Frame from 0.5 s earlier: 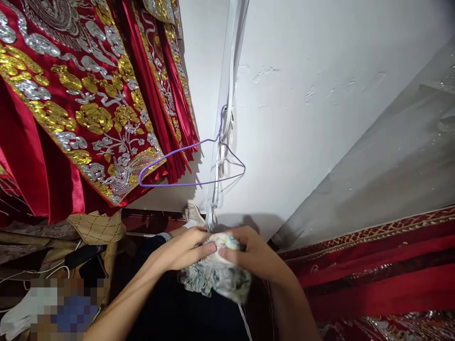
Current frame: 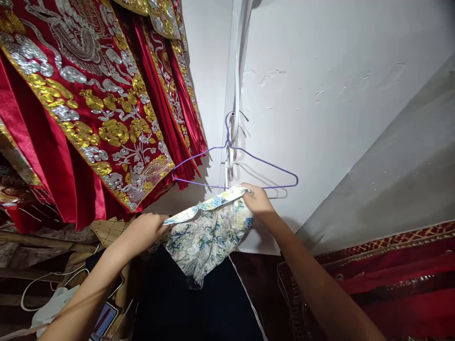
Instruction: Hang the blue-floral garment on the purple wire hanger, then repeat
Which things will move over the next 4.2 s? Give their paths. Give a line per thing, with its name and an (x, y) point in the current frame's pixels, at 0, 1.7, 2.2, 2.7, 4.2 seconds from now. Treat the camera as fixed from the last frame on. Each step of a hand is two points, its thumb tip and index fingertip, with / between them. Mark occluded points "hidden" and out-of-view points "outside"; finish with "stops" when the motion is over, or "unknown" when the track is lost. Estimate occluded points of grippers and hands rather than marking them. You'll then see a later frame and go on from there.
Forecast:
blue-floral garment: (206, 235) (236, 213) (204, 286) (213, 204) (213, 207)
purple wire hanger: (232, 168) (205, 147) (215, 216) (252, 159) (230, 172)
left hand: (171, 223)/(169, 230) (204, 147)/(201, 144) (253, 199)/(253, 185) (188, 168)/(199, 167) (220, 254)/(219, 247)
right hand: (241, 192)/(239, 197) (246, 157)/(232, 171) unknown

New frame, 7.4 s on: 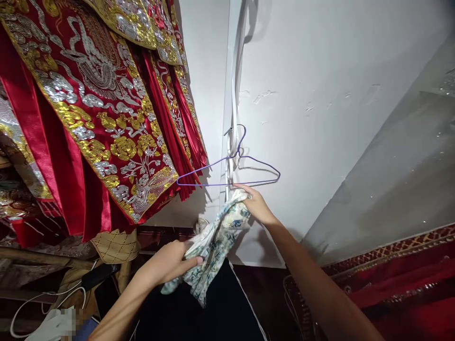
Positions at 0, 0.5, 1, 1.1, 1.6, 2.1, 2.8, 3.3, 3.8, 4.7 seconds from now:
blue-floral garment: (215, 244) (217, 239) (224, 242) (233, 247) (244, 234) (255, 287) (179, 295) (213, 218) (221, 228) (211, 224)
purple wire hanger: (233, 170) (233, 170) (245, 184) (244, 183) (238, 175) (223, 191) (196, 224) (232, 161) (230, 164) (230, 164)
right hand: (243, 199)/(235, 189) (257, 207)/(255, 208) (269, 225)/(262, 216) (280, 219)/(284, 189) (299, 193)/(292, 198) (268, 247)/(255, 235) (230, 221)/(225, 185) (262, 180)/(267, 151) (235, 231)/(221, 217) (239, 251)/(237, 256)

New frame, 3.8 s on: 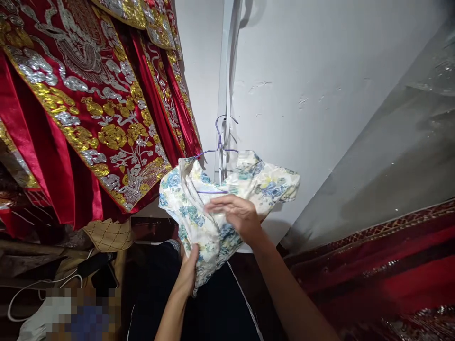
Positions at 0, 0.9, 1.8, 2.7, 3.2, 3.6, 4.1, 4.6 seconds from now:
blue-floral garment: (213, 216) (203, 213) (206, 208) (208, 222) (208, 210) (199, 197) (218, 226) (219, 267)
left hand: (199, 242)/(197, 232) (218, 263)/(211, 244) (218, 250)/(220, 251) (220, 169)/(226, 164) (200, 148)/(202, 151) (132, 171)/(138, 180) (178, 220)/(179, 222) (214, 239)/(219, 219)
right hand: (225, 218)/(212, 205) (230, 237)/(228, 242) (228, 226)/(228, 230) (225, 168)/(225, 172) (210, 188)/(207, 190) (205, 213)/(204, 218) (231, 240)/(229, 250) unknown

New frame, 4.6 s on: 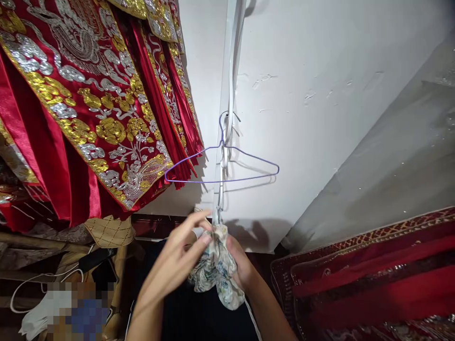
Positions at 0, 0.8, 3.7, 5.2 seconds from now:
blue-floral garment: (219, 265) (206, 227) (199, 206) (210, 205)
purple wire hanger: (223, 164) (223, 164) (240, 160) (226, 162)
left hand: (215, 237)/(220, 217) (172, 227)/(173, 227) (171, 179)/(187, 181) (218, 247)/(219, 241)

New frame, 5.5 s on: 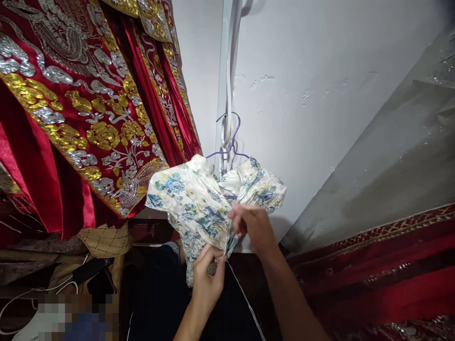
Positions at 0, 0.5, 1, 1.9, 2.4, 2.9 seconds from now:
blue-floral garment: (210, 208) (213, 206) (221, 221) (221, 208) (232, 255) (227, 258)
left hand: (224, 258)/(226, 266) (231, 248)/(235, 252) (228, 179)/(229, 182) (165, 208)/(164, 197) (233, 240)/(235, 251) (220, 234)/(209, 252)
right hand: (232, 204)/(230, 221) (243, 163)/(239, 177) (234, 184)/(231, 197) (227, 235)/(226, 254) unknown

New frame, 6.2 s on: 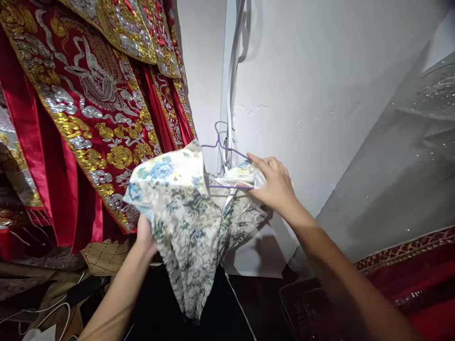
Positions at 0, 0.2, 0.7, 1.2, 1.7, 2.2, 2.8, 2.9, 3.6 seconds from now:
blue-floral garment: (196, 216) (204, 217) (204, 230) (205, 231) (209, 223) (212, 215) (204, 216) (211, 217) (231, 251)
purple wire hanger: (220, 165) (227, 178) (213, 184) stops
left hand: (147, 204)/(169, 202) (176, 236)/(181, 229) (204, 271)/(200, 257) (204, 270)/(200, 257) (216, 272)/(217, 270) (222, 230)/(224, 225) (140, 190)/(143, 189) (154, 215)/(156, 211) (229, 261)/(234, 243)
right hand: (242, 185)/(249, 157) (251, 196)/(257, 168) (238, 254)/(233, 265) (232, 256)/(231, 275) (212, 256)/(209, 272) (228, 184)/(225, 196) (218, 236)/(218, 252) (219, 250)/(217, 270) (232, 257)/(213, 254)

